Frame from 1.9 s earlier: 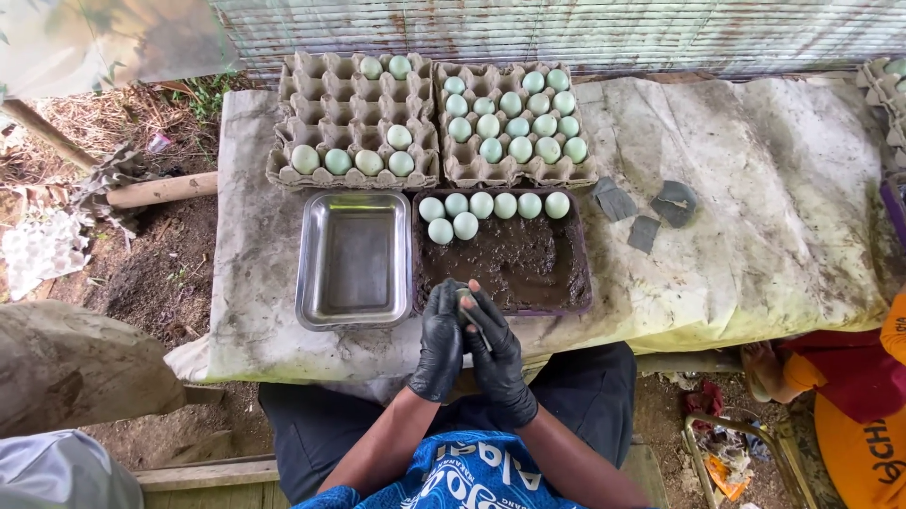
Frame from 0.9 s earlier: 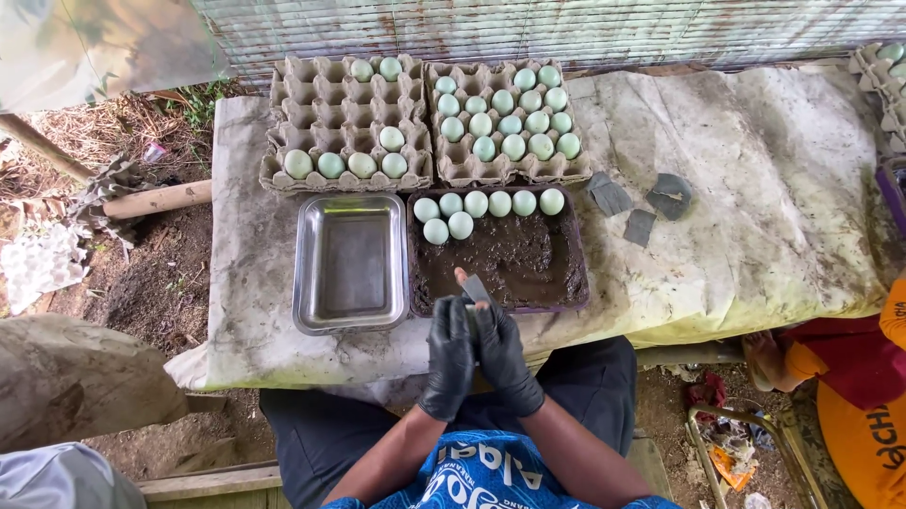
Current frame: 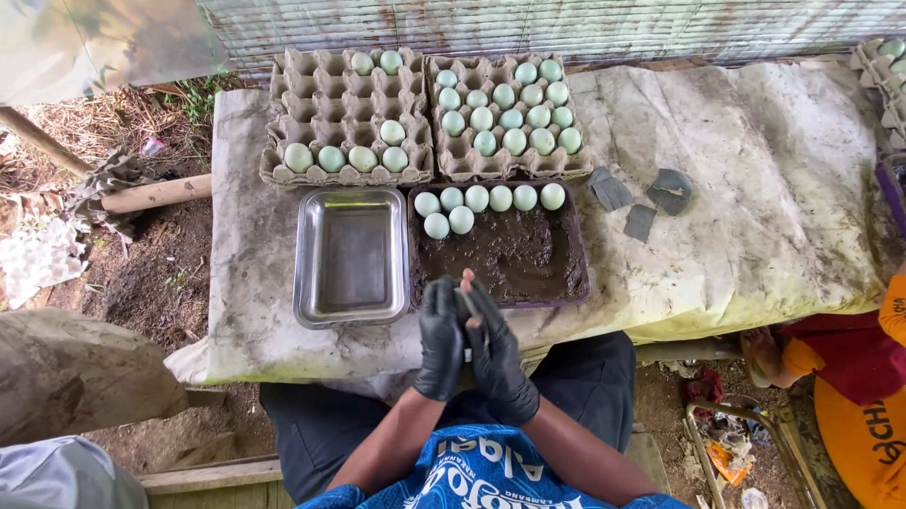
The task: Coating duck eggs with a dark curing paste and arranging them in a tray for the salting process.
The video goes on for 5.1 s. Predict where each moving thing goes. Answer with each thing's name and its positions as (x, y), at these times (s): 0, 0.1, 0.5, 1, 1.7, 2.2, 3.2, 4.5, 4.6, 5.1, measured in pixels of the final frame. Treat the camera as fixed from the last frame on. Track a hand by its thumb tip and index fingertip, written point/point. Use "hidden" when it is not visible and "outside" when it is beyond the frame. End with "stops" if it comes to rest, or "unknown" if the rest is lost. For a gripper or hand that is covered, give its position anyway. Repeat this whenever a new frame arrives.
pale green duck egg: (460, 303) (457, 290) (470, 302) (482, 317) hidden hidden hidden hidden hidden hidden
grey sandpaper piece: (469, 304) (465, 314) (481, 301) (501, 283) (492, 293) (501, 291) (481, 290) (469, 298) (475, 290) (491, 294)
left hand: (450, 280)/(460, 288) (444, 271)/(454, 281) (459, 275)/(464, 278) (492, 308)/(497, 305) (478, 288)/(487, 293) (487, 295)/(496, 299) (468, 301)/(479, 297) (455, 298)/(463, 300) (467, 307)/(476, 297) (476, 301)/(489, 305)
right hand: (468, 315)/(463, 278) (465, 325)/(461, 286) (480, 315)/(477, 284) (508, 297)/(496, 266) (497, 318)/(486, 280) (501, 311)/(497, 276) (487, 310)/(469, 275) (479, 314)/(462, 284) (481, 300)/(461, 275) (502, 310)/(480, 278)

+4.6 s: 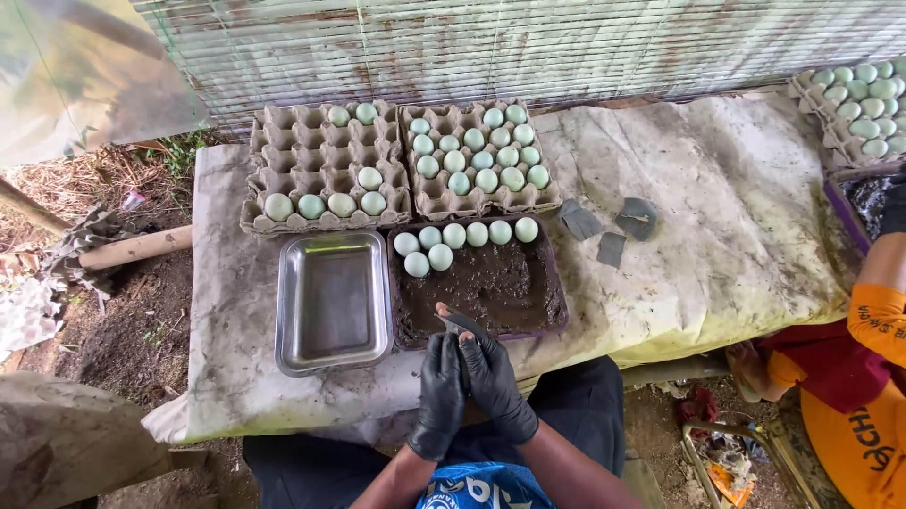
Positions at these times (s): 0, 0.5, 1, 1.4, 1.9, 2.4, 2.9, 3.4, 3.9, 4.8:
pale green duck egg: hidden hidden (436, 339) (440, 339) (438, 336) (437, 332) (456, 348) hidden hidden (462, 371)
grey sandpaper piece: (454, 325) (471, 328) (447, 353) (451, 349) (458, 325) (441, 355) (459, 312) (466, 328) (446, 346) (456, 317)
left hand: (451, 342)/(459, 332) (459, 336)/(472, 339) (413, 325)/(434, 332) (416, 323)/(441, 330) (449, 340)/(460, 348) (417, 323)/(430, 330) (443, 337)/(452, 332) (451, 336)/(467, 326) (424, 321)/(439, 343) (449, 349)/(478, 357)
right hand: (461, 336)/(440, 311) (482, 343)/(460, 313) (451, 375)/(445, 335) (453, 370)/(447, 331) (468, 342)/(448, 314) (447, 377)/(435, 340) (469, 326)/(451, 302) (469, 343)/(450, 316) (450, 367)/(443, 324) (470, 323)/(453, 301)

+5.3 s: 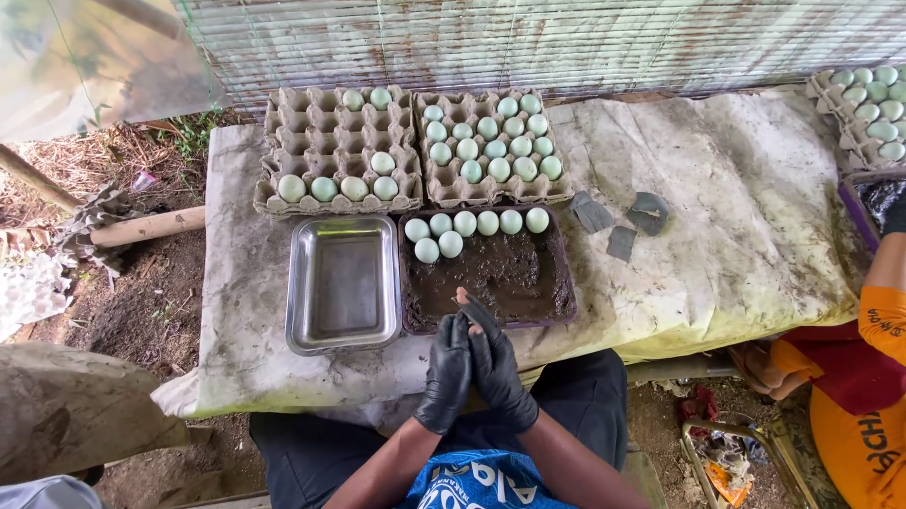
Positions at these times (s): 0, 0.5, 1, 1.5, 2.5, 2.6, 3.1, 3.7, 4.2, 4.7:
pale green duck egg: (466, 341) (463, 325) (460, 320) (457, 315) hidden hidden hidden (442, 311) (445, 299) (442, 283)
grey sandpaper piece: (473, 311) (582, 287) (461, 325) (464, 316) (470, 294) (466, 300) (467, 305) (497, 292) (450, 324) (467, 306)
left hand: (460, 318)/(475, 322) (456, 301)/(461, 314) (442, 299)/(453, 299) (447, 300)/(457, 309) (464, 310)/(473, 310) (449, 305)/(464, 310) (453, 301)/(463, 307) (418, 293)/(436, 294) (430, 292)/(442, 293) (455, 313)/(467, 321)
right hand: (476, 328)/(460, 299) (597, 280)/(596, 262) (466, 345)/(454, 310) (464, 337)/(466, 296) (475, 305)/(450, 286) (471, 318)/(453, 290) (469, 327)/(462, 293) (504, 312)/(493, 281) (453, 348)/(447, 308) (469, 319)/(455, 292)

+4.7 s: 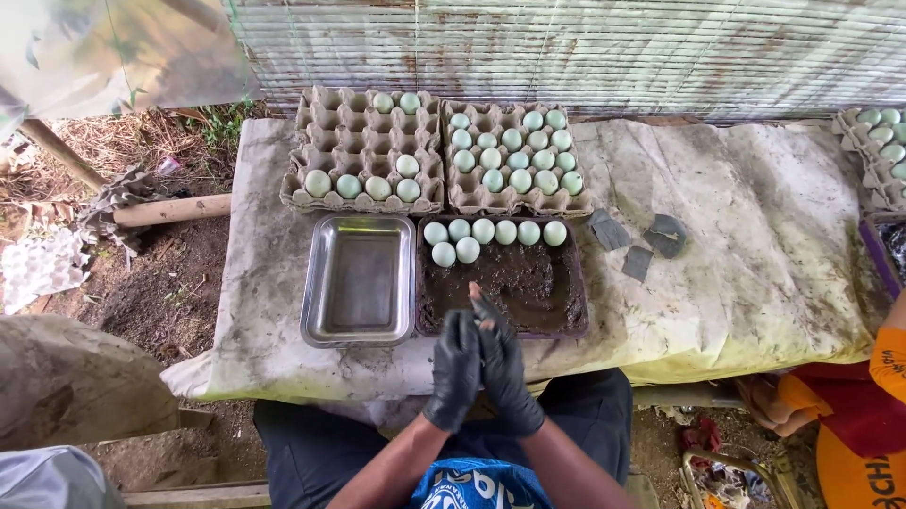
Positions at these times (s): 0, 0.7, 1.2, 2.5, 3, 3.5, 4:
pale green duck egg: (458, 286) (457, 263) (477, 281) (480, 332) (468, 310) (461, 292) (455, 275)
grey sandpaper piece: (483, 310) (457, 282) (484, 296) (494, 302) (477, 319) (480, 315) (511, 294)
left hand: (469, 316)/(479, 325) (441, 251)/(455, 255) (470, 284)/(489, 280) (473, 297)/(477, 301) (462, 298)/(471, 303) (467, 292)/(474, 302) (437, 243)/(446, 253)
right hand: (484, 323)/(472, 294) (464, 314)/(458, 276) (489, 307)/(484, 273) (497, 309)/(486, 284) (478, 332)/(477, 298) (487, 330)/(480, 295) (517, 305)/(502, 275)

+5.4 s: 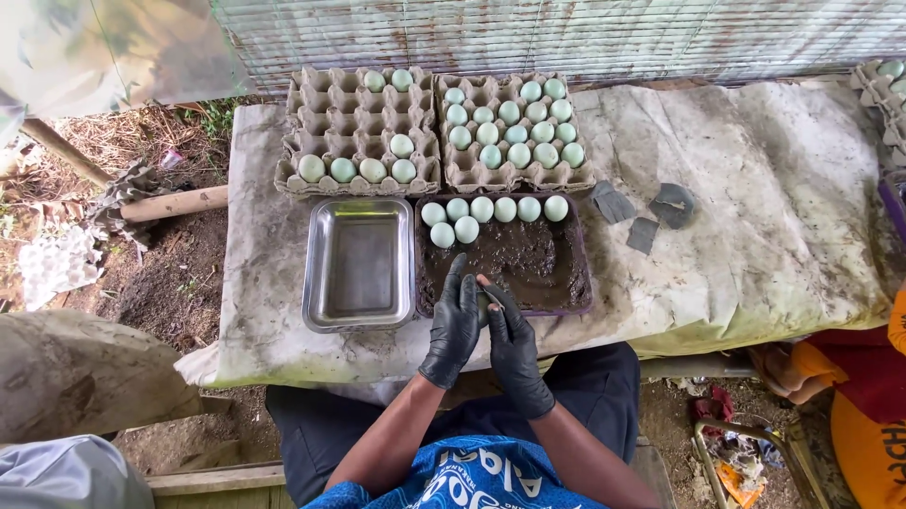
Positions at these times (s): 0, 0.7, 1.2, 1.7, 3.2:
pale green duck egg: (480, 305) (465, 296) (460, 295) (456, 294) (477, 317)
grey sandpaper piece: (490, 296) (469, 303) (474, 291) (465, 305) (476, 292)
left hand: (468, 278)/(462, 255) (442, 266)/(442, 243) (461, 284)/(464, 263) (430, 263)/(435, 248) (462, 297)/(454, 263)
right hand: (490, 303)/(483, 278) (469, 320)/(469, 280) (486, 306)/(469, 280) (468, 315)/(464, 283) (482, 317)/(470, 286)

